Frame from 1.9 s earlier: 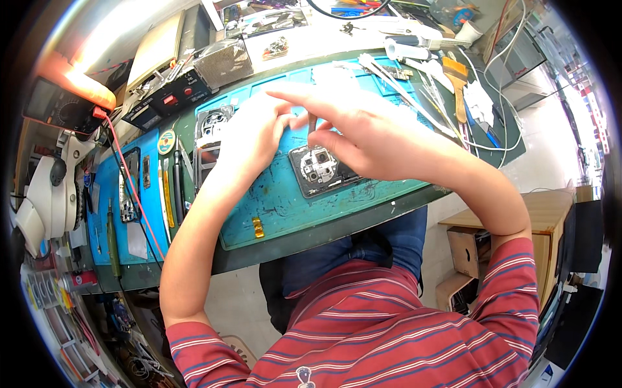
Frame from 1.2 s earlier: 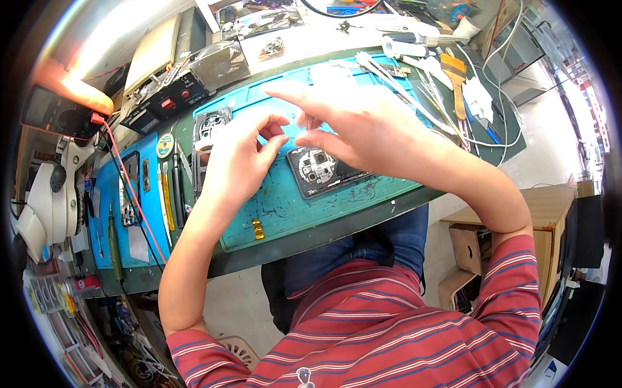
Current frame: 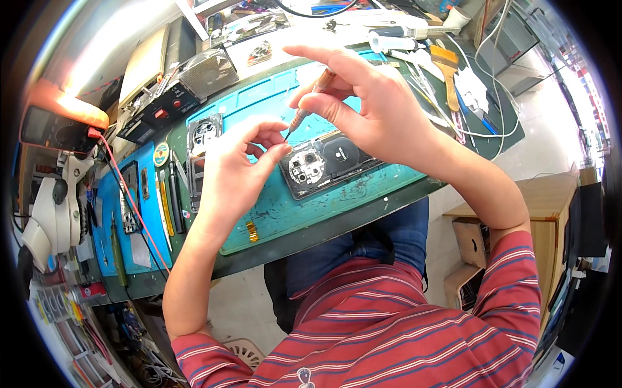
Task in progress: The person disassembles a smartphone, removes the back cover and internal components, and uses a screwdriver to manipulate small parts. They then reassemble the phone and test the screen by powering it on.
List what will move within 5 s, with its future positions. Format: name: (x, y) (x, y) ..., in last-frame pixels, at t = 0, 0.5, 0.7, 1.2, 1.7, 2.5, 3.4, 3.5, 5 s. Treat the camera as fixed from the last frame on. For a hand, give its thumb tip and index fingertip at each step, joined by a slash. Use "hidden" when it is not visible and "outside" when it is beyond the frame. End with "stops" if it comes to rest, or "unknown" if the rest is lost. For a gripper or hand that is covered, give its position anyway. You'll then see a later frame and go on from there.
precision screwdriver: (309, 101) (320, 100) (323, 103) (311, 143) (310, 141) (308, 138) (309, 138) (307, 137) (304, 114)
left hand: (287, 150)/(285, 128) (290, 150)/(284, 130) (289, 155)/(283, 134) (294, 178)/(297, 149) (291, 177)/(293, 150) (280, 119)/(271, 116) (266, 114)/(258, 110) (265, 115)/(258, 109) (269, 165)/(260, 147)
right hand: (309, 105)/(285, 51) (320, 100)/(298, 52) (323, 108)/(306, 68) (320, 152)/(293, 116) (313, 164)/(283, 146) (309, 159)/(276, 111) (300, 158)/(265, 105) (303, 155)/(268, 104) (303, 122)/(288, 88)

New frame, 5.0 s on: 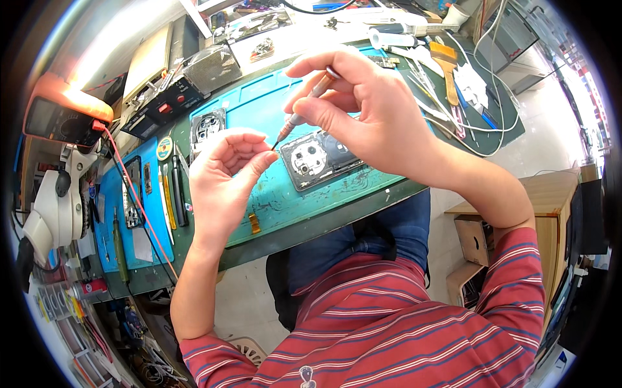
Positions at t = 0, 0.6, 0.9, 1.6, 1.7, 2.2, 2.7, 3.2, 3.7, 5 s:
precision screwdriver: (306, 105) (297, 143) (299, 143) (306, 143) (299, 148) (296, 140) (293, 131) (306, 97) (307, 97) (320, 103)
left hand: (272, 157)/(263, 139) (285, 184)/(287, 162) (283, 187)/(283, 164) (279, 114)/(278, 106) (283, 114)/(281, 109) (282, 114)/(281, 112) (269, 114)/(268, 105) (283, 139)/(280, 119) (284, 140)/(283, 119) (266, 111)/(265, 100)
right hand: (305, 112)/(291, 80) (297, 151)/(277, 125) (302, 165)/(269, 145) (304, 157)/(265, 113) (306, 153)/(261, 113) (294, 163)/(247, 119) (295, 128)/(261, 80) (309, 101)/(282, 52) (306, 106)/(280, 55) (314, 113)/(285, 72)

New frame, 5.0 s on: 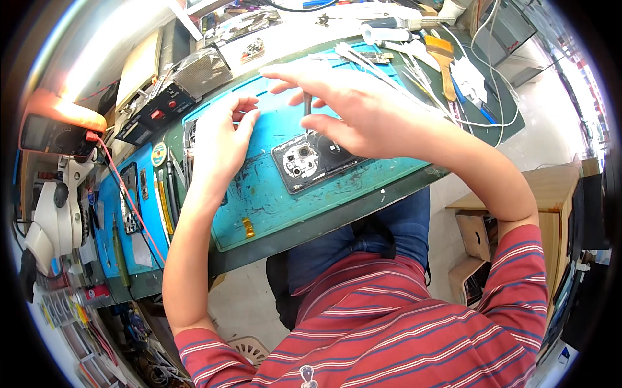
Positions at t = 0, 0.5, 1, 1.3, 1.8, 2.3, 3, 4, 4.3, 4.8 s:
left hand: (257, 113)/(255, 102) (275, 111)/(267, 108) (260, 112)/(261, 103) (263, 126)/(264, 113) (265, 132)/(262, 118) (270, 133)/(269, 118) (282, 142)/(278, 120) (290, 194)/(291, 165) (284, 195)/(283, 168) (290, 197)/(265, 147)
right hand: (303, 115)/(271, 75) (295, 119)/(260, 69) (303, 111)/(266, 75) (293, 119)/(259, 68) (296, 111)/(268, 61) (299, 105)/(266, 60) (305, 104)/(270, 53) (306, 175)/(274, 151) (300, 172)/(267, 133) (310, 169)/(268, 122)

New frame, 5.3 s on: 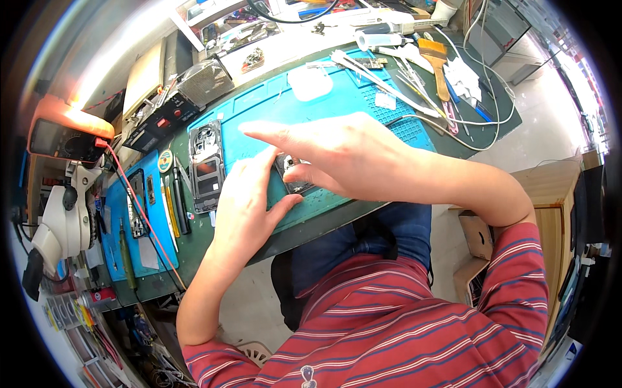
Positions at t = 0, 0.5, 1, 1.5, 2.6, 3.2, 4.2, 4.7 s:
smartphone with its back cover off: (294, 167) (327, 142) (301, 121) (284, 79) (271, 94) (281, 112) (274, 125) (274, 125)
left hand: (293, 200)/(277, 149) (277, 180)/(270, 146) (260, 132)/(256, 124) (235, 106)/(241, 101) (243, 134)/(242, 120) (249, 130)/(239, 120) (257, 138)/(253, 126) (260, 139)/(254, 128)
right hand: (300, 165)/(260, 125) (317, 74)/(310, 55) (322, 121)/(306, 97) (312, 75)/(297, 63) (331, 93)/(309, 83) (333, 103)/(306, 92) (330, 118)/(301, 110) (335, 123)/(302, 110)

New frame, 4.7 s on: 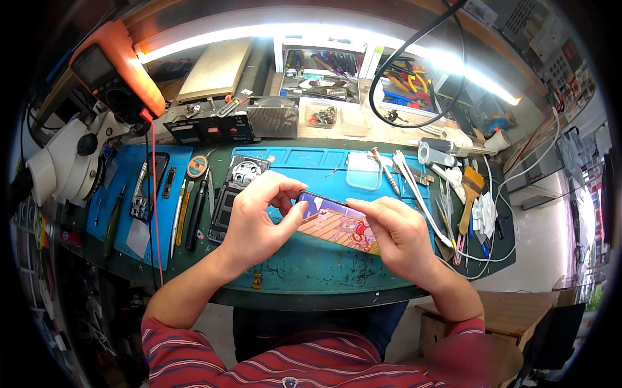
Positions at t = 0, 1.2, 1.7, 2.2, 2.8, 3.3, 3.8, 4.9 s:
smartphone with its back cover off: (336, 223) (340, 187) (295, 166) (282, 159) (293, 165) (297, 166) (304, 169) (324, 187)
charging cable with black plug: hidden (373, 264) (369, 216) (351, 207) (351, 212) (348, 223) (347, 234) (365, 259)
left hand: (302, 205)/(301, 192) (349, 198)/(378, 175) (304, 174)/(321, 134) (272, 155)/(309, 126) (288, 166)/(321, 132) (279, 170)/(329, 142) (272, 172)/(338, 148) (307, 197)/(363, 176)
right hand: (371, 225)/(352, 203) (381, 202)/(381, 197) (350, 217)/(358, 202) (352, 213)/(343, 197) (355, 214)/(338, 206) (350, 220)/(338, 223) (354, 221)/(339, 219) (373, 207)/(350, 211)

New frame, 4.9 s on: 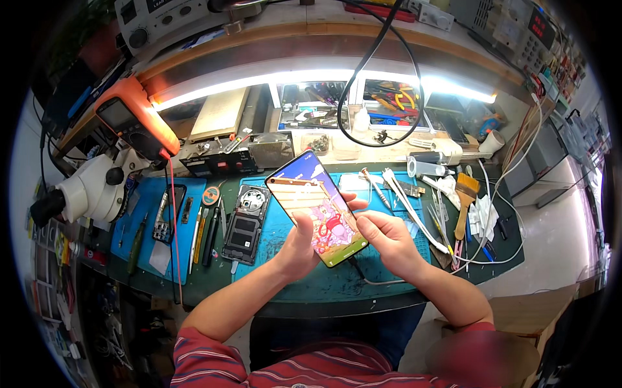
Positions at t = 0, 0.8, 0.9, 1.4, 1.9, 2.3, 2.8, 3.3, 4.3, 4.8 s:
smartphone with its back cover off: (317, 208) (317, 209) (317, 209) (336, 209) (331, 227) (331, 241) (352, 241) stops
left hand: (293, 214)/(350, 195) (289, 212)/(350, 195) (290, 212)/(351, 196) (294, 209)/(360, 196) (185, 163)/(189, 146) (205, 214)/(199, 197) (294, 247)/(304, 228) (341, 264)/(349, 232) (349, 289)/(370, 254) (363, 268)/(365, 229)
right hand: (360, 221)/(342, 227) (360, 222)/(339, 222) (361, 221)/(340, 221) (366, 223)/(351, 214) (366, 237)/(359, 225) (361, 257)/(351, 244) (409, 188)/(401, 177) (401, 189)/(399, 180) (394, 191)/(395, 189) (448, 149)/(446, 140)

